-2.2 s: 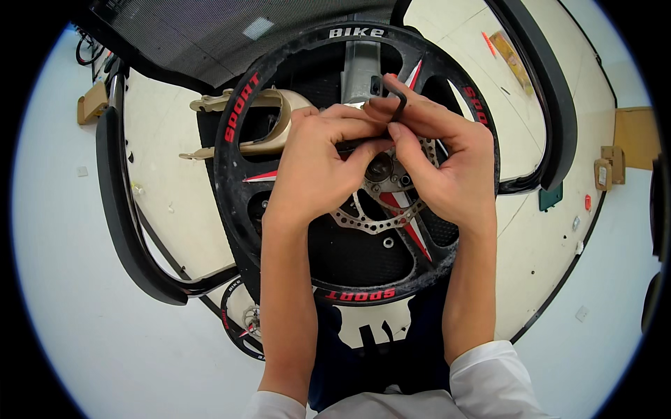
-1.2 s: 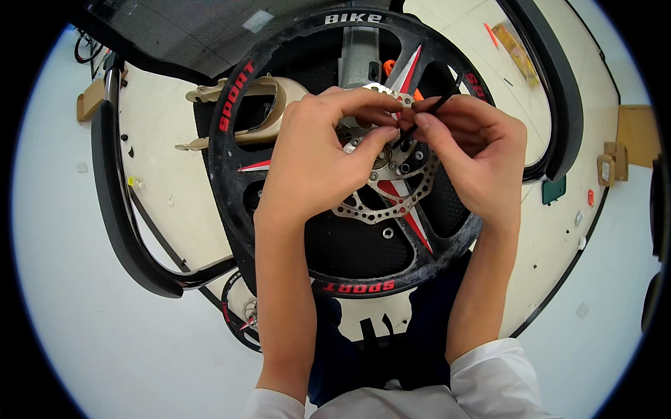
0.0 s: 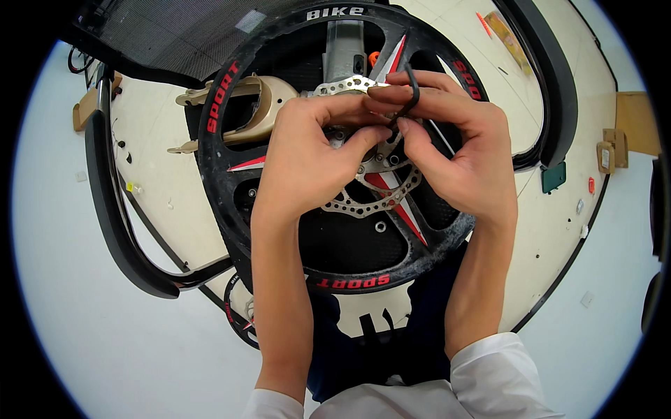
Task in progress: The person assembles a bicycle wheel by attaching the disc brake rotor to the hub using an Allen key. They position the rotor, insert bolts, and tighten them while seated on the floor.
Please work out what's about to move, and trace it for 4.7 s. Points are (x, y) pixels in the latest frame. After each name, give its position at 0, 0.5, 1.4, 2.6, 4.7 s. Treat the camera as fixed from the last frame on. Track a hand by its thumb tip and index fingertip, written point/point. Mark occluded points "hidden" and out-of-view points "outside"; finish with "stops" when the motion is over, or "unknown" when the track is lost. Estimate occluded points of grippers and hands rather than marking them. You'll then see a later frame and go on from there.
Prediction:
black L-shaped Allen key: (409, 104) (414, 94) (407, 104) (359, 94) (353, 93)
left hand: (378, 135)/(385, 116) (388, 130)/(382, 105) (380, 132)/(382, 98) (336, 131)/(336, 99) (347, 129)/(344, 105)
right hand: (411, 126)/(387, 94) (394, 104)/(403, 85) (405, 121)/(399, 101) (353, 118)/(353, 96) (349, 118)/(351, 96)

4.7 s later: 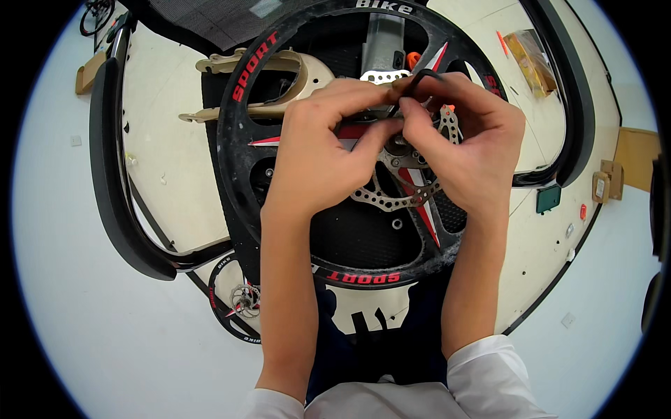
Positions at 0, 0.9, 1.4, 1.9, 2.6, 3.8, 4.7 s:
black L-shaped Allen key: (411, 86) (421, 103) (426, 120) (411, 114) (452, 134) (431, 141) (447, 138)
left hand: (391, 120)/(393, 97) (380, 142)/(380, 125) (388, 147)/(390, 128) (389, 149)/(392, 122) (405, 159)/(411, 143) (403, 166)/(403, 147) (399, 160)/(407, 146)
right hand: (403, 109)/(407, 89) (402, 124)/(406, 108) (406, 131)/(405, 103) (406, 136)/(398, 110) (438, 148)/(440, 125) (429, 156)/(427, 137) (430, 156)/(434, 138)

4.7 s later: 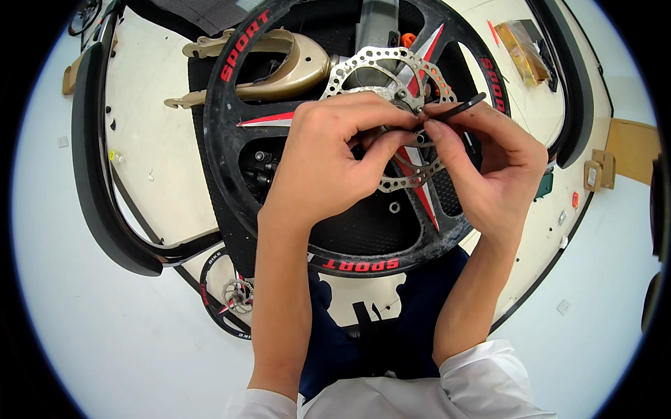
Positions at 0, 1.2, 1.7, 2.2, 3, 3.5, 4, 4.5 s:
black L-shaped Allen key: (449, 113) (470, 113) (460, 106) (472, 116) (466, 114) (472, 110) (477, 109) (480, 110)
left hand: (397, 138)/(406, 123) (414, 136)/(426, 109) (419, 128)/(415, 112) (430, 131)/(426, 110) (391, 125)/(406, 98) (371, 110)/(370, 97) (370, 113)/(371, 102) (375, 107)/(367, 98)
right hand: (432, 132)/(435, 113) (451, 124)/(452, 100) (447, 124)/(458, 103) (445, 121)/(453, 107) (461, 118)/(452, 97) (469, 114)/(463, 82) stops

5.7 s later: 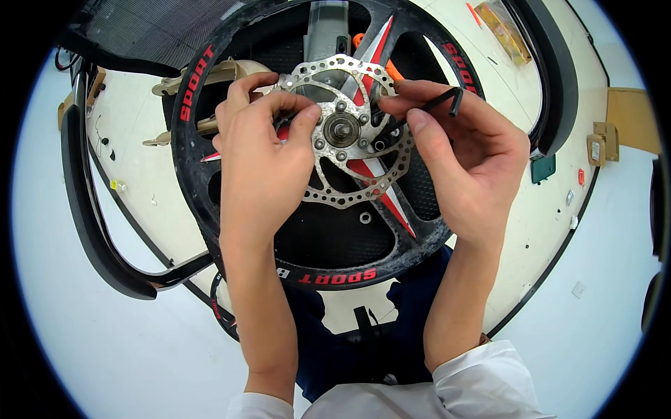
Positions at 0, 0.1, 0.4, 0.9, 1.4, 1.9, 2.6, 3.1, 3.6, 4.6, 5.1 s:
black L-shaped Allen key: (424, 108) (423, 108) (400, 82) (386, 77) (384, 75) (367, 68) (375, 59) (372, 64) (372, 65) (382, 75) (380, 73)
left hand: (310, 114)/(302, 110) (311, 112)/(304, 109) (317, 114)/(309, 111) (321, 110)/(318, 97) (321, 114)/(316, 95) (342, 98)/(338, 81) (326, 115)/(332, 96) (330, 112)/(337, 88) (325, 107)/(328, 85) (332, 114)/(333, 94) (338, 111)/(332, 91)
right hand: (418, 116)/(407, 83) (415, 115)/(406, 83) (400, 82)/(394, 55) (380, 80)/(375, 54) (381, 83)/(366, 50) (352, 89)/(361, 60) (365, 73)/(369, 46) (366, 75)/(366, 48) (371, 75)/(361, 49) (377, 85)/(366, 63) (366, 82)/(366, 55)

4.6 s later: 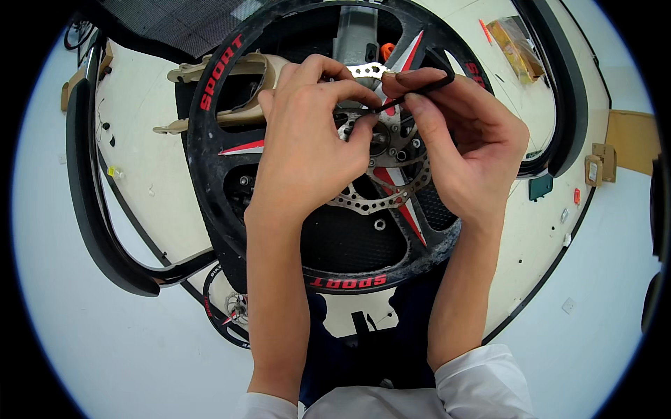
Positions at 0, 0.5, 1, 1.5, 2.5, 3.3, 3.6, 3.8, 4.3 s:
right hand: (416, 99)/(408, 77) (405, 95)/(408, 69) (406, 94)/(404, 60) (410, 91)/(413, 68) (406, 94)/(399, 73) (385, 100)/(399, 79) (398, 99)/(397, 80) (394, 99)/(399, 89) (392, 102)/(403, 74)

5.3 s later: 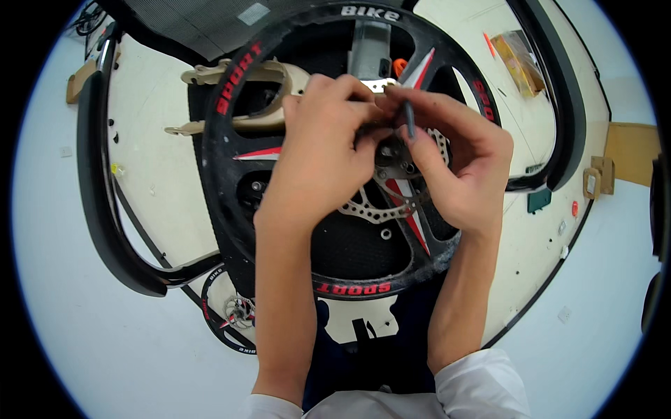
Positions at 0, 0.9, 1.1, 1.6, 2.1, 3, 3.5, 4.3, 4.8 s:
black L-shaped Allen key: (407, 113) (435, 124) (421, 118) (427, 113) (448, 110) (448, 116) (458, 113) (471, 109) (446, 103)
left hand: (374, 136)/(381, 124) (398, 142)/(398, 126) (398, 139)/(395, 122) (400, 136)/(393, 123) (365, 125)/(370, 96) (368, 152)/(362, 136) (374, 146)/(368, 138) (363, 130)/(359, 126) (368, 130)/(363, 123)
right hand: (413, 128)/(403, 101) (426, 125)/(425, 113) (421, 127)/(428, 90) (436, 103)/(439, 88) (482, 88)/(479, 80) (485, 85)/(477, 81) (490, 84)/(483, 82) (498, 84)/(490, 78) (470, 80)/(465, 68)

